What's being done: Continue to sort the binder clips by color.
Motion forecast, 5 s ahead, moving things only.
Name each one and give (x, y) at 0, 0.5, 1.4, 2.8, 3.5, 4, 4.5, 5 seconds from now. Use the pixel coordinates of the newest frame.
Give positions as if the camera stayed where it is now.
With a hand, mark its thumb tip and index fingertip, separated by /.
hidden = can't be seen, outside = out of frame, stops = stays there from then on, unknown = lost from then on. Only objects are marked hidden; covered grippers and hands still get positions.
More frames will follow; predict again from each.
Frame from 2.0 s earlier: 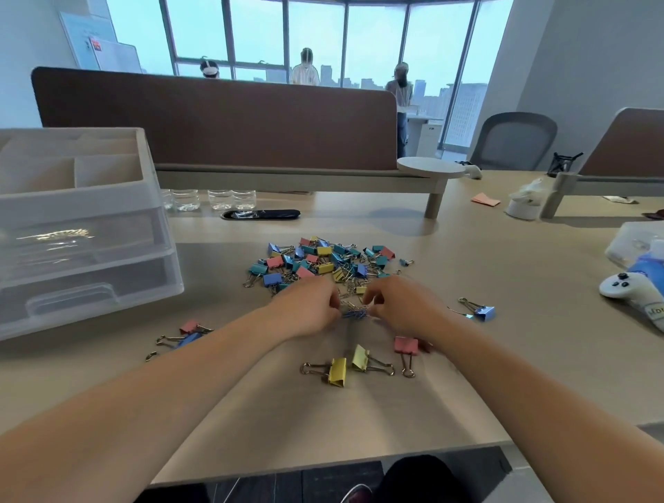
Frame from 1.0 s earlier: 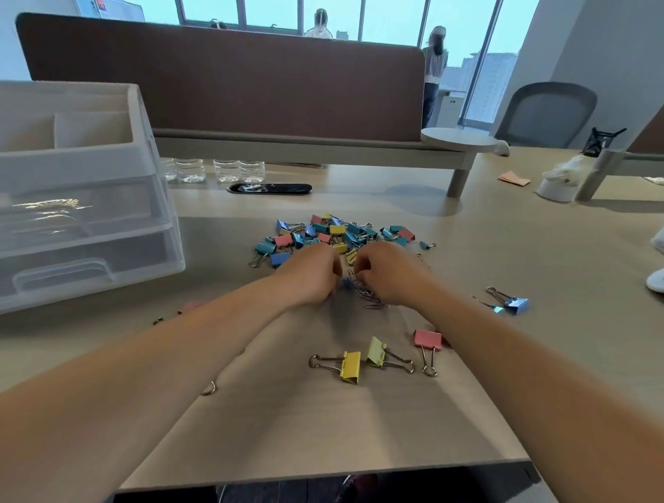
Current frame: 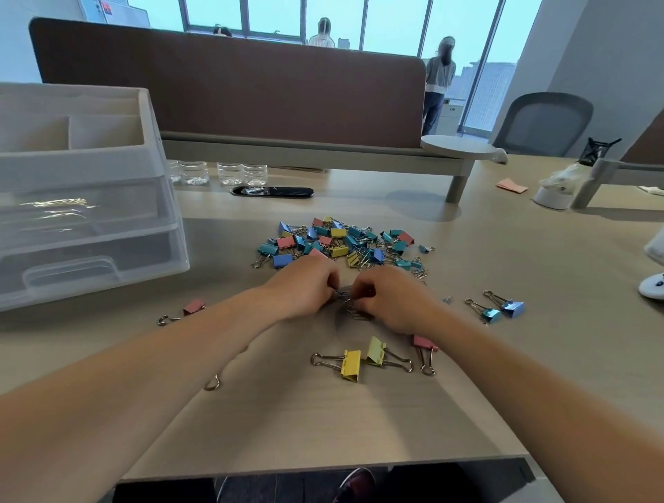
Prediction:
yellow binder clip: hidden hidden hidden (378, 278) (370, 275) (363, 272) (356, 278) (293, 309)
left hand: (333, 288)/(336, 291) (327, 291)/(325, 290) (334, 290)/(339, 290) (365, 308)/(355, 270) (358, 309)/(354, 289) (334, 271)/(340, 271) (322, 270)/(334, 273) (274, 259)/(282, 270)
right hand: (354, 299)/(347, 295) (360, 286)/(354, 286) (375, 299)/(376, 300) (383, 278)/(372, 267) (379, 256)/(374, 260) (354, 263)/(357, 259) (348, 263)/(350, 269) (284, 296)/(285, 298)

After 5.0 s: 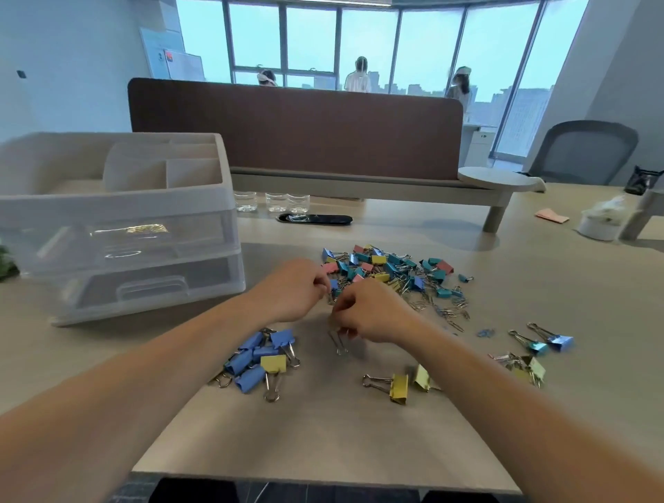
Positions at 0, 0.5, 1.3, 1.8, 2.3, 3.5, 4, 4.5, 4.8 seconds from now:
yellow binder clip: (339, 331) (297, 349) stops
pink binder clip: hidden hidden hidden hidden hidden hidden (363, 279) (360, 269) (362, 264)
left hand: (324, 283)/(330, 294) (323, 293)/(322, 299) (371, 307)/(377, 305) (378, 312)/(387, 308) (387, 316)/(401, 316) (368, 304)/(375, 305) (359, 277)/(369, 267) (351, 274)/(354, 275) (352, 263)/(355, 262)
right hand: (332, 318)/(332, 320) (331, 309)/(329, 313) (384, 315)/(383, 318) (427, 303)/(433, 313) (437, 312)/(435, 320) (409, 310)/(390, 311) (378, 290)/(375, 286) (369, 289)/(373, 290) (369, 276)/(372, 275)

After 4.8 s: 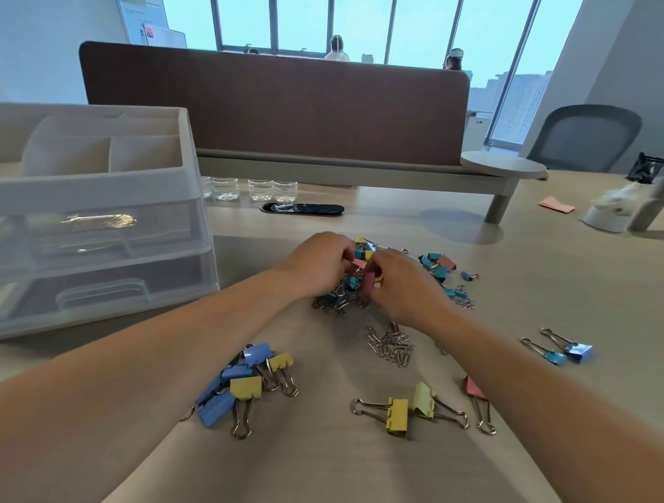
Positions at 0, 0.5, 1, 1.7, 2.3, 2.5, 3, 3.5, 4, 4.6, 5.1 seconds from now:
pink binder clip: (367, 282) (324, 331) (297, 365) stops
pink binder clip: (357, 264) (285, 310) (241, 342) (241, 342) (241, 342) (241, 342) (241, 342) (241, 342) hidden hidden hidden
blue binder clip: (313, 285) (313, 285) (313, 285) (318, 285) (277, 300) (265, 307) (250, 326) stops
teal binder clip: hidden hidden hidden (329, 289) (304, 321) (295, 339) (286, 352) stops
bunch of silver paper clips: (390, 344) (390, 344) (390, 344) (390, 344) (390, 344) (390, 344) (390, 344) (390, 344) (390, 344) (378, 339) (376, 338)
left hand: (345, 261)/(349, 260) (299, 301)/(297, 300) (287, 306)/(272, 322) (307, 283)/(312, 280) (279, 299)/(289, 290) (275, 306)/(276, 305) (296, 289)/(303, 290) (319, 308)/(338, 301) (326, 318)/(347, 307) (342, 310)/(352, 312) (329, 314)/(367, 302)
right hand: (365, 277)/(368, 276) (321, 327)/(326, 322) (309, 321)/(310, 324) (334, 289)/(339, 293) (301, 322)/(306, 316) (296, 333)/(293, 331) (360, 287)/(343, 286) (385, 298)/(368, 294) (388, 315)/(369, 316) (385, 306)/(378, 321) (386, 307)/(364, 307)

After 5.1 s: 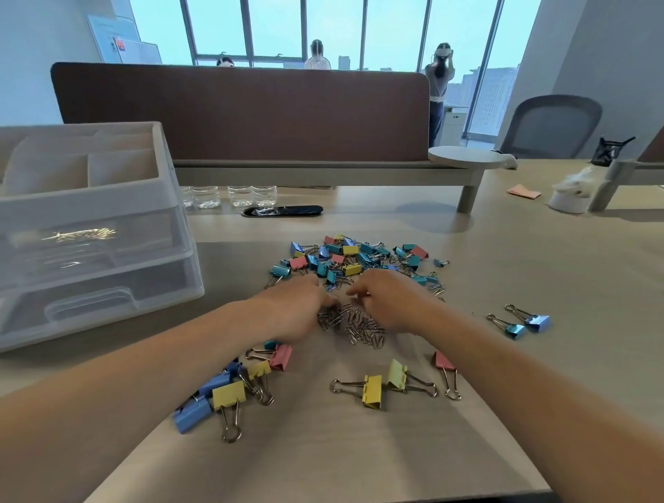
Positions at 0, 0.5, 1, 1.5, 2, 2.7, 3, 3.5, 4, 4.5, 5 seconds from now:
bunch of silver paper clips: (354, 325) (349, 323) (352, 326) (356, 328) (354, 327) (351, 323) (353, 322) (352, 322) (353, 307) (339, 295) (200, 206)
left hand: (309, 307)/(344, 293) (308, 304)/(320, 304) (312, 309)/(329, 304) (318, 313)/(347, 305) (334, 320)/(340, 318) (349, 335)/(347, 316) (349, 319)/(346, 313) (342, 310)/(348, 313) (345, 303)/(345, 304) (337, 292)/(335, 293) (213, 218)/(213, 219)
right hand: (362, 296)/(342, 298) (358, 295)/(345, 307) (378, 309)/(346, 310) (385, 324)/(353, 306) (364, 335)/(362, 318) (350, 340)/(361, 324) (356, 326)/(359, 317) (360, 313)/(357, 314) (359, 302)/(359, 302) (348, 300)/(349, 301) (232, 214)/(231, 215)

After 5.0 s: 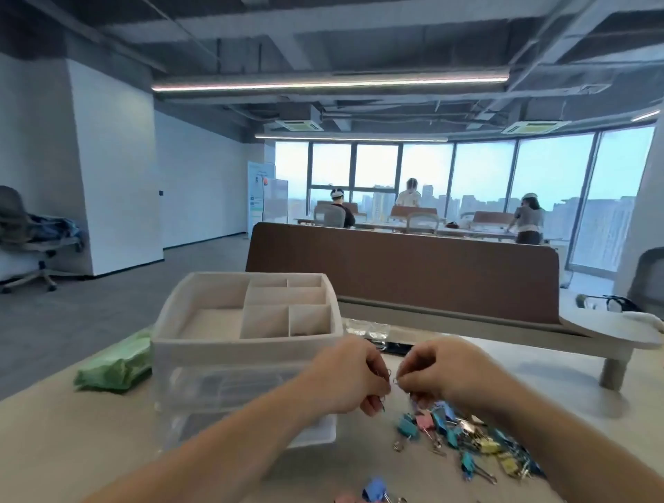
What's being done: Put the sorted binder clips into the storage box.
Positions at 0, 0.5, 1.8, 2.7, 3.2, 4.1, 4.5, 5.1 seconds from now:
bunch of silver paper clips: (390, 382) (310, 302) hidden hidden hidden hidden hidden hidden
bunch of silver paper clips: outside outside outside outside outside (490, 488) (462, 445) (324, 302)
left hand: (385, 384)/(385, 385) (302, 308)/(303, 307) outside/(473, 483) outside/(492, 502) (485, 502)/outside (483, 491)/(485, 498) (457, 447)/(456, 455) (315, 305)/(314, 311)
right hand: (403, 385)/(403, 386) (315, 306)/(314, 308) outside/(512, 487) outside outside (491, 499)/(492, 499) (467, 456)/(469, 460) (332, 310)/(333, 311)

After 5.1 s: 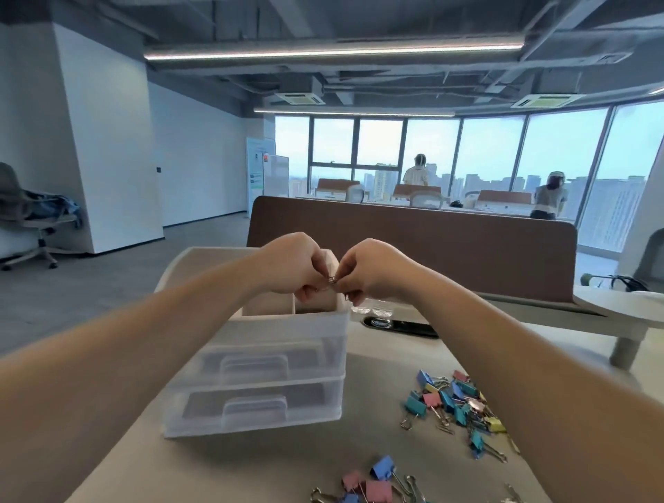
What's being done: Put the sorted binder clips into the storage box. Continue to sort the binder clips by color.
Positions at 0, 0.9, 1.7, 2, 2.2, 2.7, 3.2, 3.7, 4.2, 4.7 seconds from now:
left hand: (323, 283)/(321, 289) (329, 287)/(335, 293) outside/(516, 468) outside/(516, 484) outside/(505, 486) outside/(499, 489) (500, 493)/(496, 484) (493, 488)/(492, 487) (495, 491)/(493, 496) (483, 475)/(486, 483)
right hand: (341, 288)/(342, 290) (355, 290)/(346, 293) outside outside outside/(528, 499) outside/(510, 489) (523, 500)/(518, 497) (524, 498)/outside outside (520, 497)/(520, 501)

